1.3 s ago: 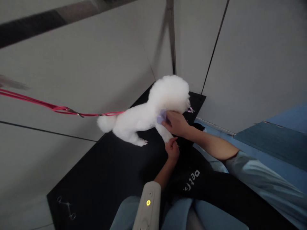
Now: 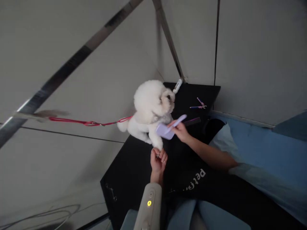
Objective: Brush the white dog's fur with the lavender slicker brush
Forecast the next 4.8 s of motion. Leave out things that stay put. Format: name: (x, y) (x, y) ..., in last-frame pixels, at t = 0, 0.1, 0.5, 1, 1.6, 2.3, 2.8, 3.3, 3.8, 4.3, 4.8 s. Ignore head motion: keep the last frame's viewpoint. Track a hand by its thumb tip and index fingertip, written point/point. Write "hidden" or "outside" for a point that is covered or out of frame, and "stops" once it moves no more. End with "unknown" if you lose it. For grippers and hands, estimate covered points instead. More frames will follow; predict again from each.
lavender slicker brush: (168, 129) (164, 128) (179, 123) (166, 127) (162, 127) (174, 119) (167, 139) (170, 167) (149, 155) (155, 154) (148, 152)
fluffy white dog: (148, 116) (145, 115) (149, 114) (151, 112) (149, 114) (149, 116) (138, 128) (126, 141) (131, 156) (133, 167) (131, 178)
left hand: (152, 149)/(157, 155) (151, 150)/(155, 156) (147, 149)/(150, 155) (149, 144)/(150, 149) (149, 152)/(148, 156) (150, 161)/(149, 168) unknown
right hand: (171, 122)/(173, 121) (170, 122)/(171, 121) (176, 121)/(176, 125) (171, 122)/(173, 124) (168, 121)/(170, 120) (171, 118)/(174, 120) (162, 134)/(165, 133) (163, 160)/(164, 159) (150, 144)/(153, 143) (155, 151)/(158, 150) (148, 150)/(151, 148)

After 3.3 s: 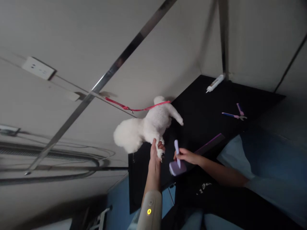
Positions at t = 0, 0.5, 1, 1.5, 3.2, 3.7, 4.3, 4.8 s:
lavender slicker brush: (177, 164) (164, 145) (169, 146) (163, 142) (160, 138) (163, 140) (163, 136) (160, 143)
fluffy white dog: (150, 126) (150, 139) (149, 148) (146, 155) hidden hidden (144, 159) (139, 161)
left hand: (156, 137)/(159, 142) (147, 160)/(153, 167) (147, 171)/(157, 177) (146, 186)/(155, 194) unknown
right hand: (173, 155)/(175, 154) (167, 136)/(170, 136) (169, 144)/(172, 144) (164, 141)/(167, 140) (159, 134)/(163, 135) (163, 133)/(167, 133) (161, 137)/(163, 138) (163, 140)/(164, 142)

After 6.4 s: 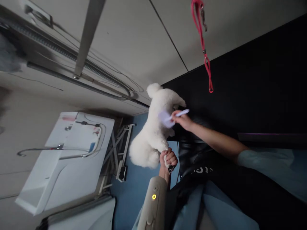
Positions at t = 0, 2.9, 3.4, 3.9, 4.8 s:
lavender slicker brush: (169, 118) (171, 125) (177, 142) (169, 129) (179, 137)
fluffy white dog: (156, 128) (159, 110) (160, 109) (158, 108) hidden
left hand: (166, 147)/(166, 155) (163, 123)/(167, 123) (157, 124)/(162, 121) (157, 125)/(164, 122) unknown
right hand: (172, 117)/(175, 118) (173, 133)/(178, 136) (173, 139)/(178, 142) (171, 138)/(175, 140) (178, 145)/(183, 148)

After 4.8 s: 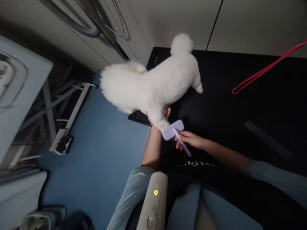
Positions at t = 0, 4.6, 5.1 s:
lavender slicker brush: (175, 132) (167, 124) (169, 158)
right hand: (174, 142)/(177, 145) (168, 134)/(168, 141) (171, 151)/(175, 155)

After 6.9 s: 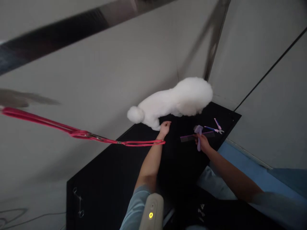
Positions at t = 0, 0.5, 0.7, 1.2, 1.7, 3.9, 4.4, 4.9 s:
lavender slicker brush: (199, 133) (198, 130) (199, 128) (183, 137) (168, 148) (210, 162) (195, 144) (186, 131)
fluffy white dog: (170, 102) (173, 96) (174, 95) (175, 117) (193, 108) (192, 158) (189, 146) (177, 119)
left hand: (171, 123)/(171, 122) (183, 101)/(186, 105) (171, 116)/(170, 123) (170, 154)/(166, 153) (175, 133)/(171, 132) unknown
right hand: (196, 131)/(196, 135) (194, 129)/(194, 133) (195, 127)/(195, 133) (179, 127)/(181, 133) (171, 162)/(173, 160) (204, 175)/(204, 165) (202, 161)/(196, 175) (193, 147)/(189, 153)

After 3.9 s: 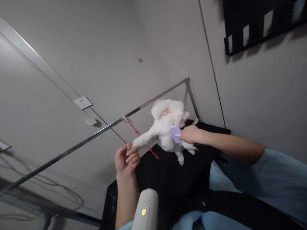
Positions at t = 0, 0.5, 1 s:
lavender slicker brush: (176, 134) (169, 127) (174, 131)
fluffy white dog: (167, 130) (164, 124) (164, 121)
left hand: (128, 148)/(127, 149) (126, 142)/(126, 142) (132, 128)/(133, 129)

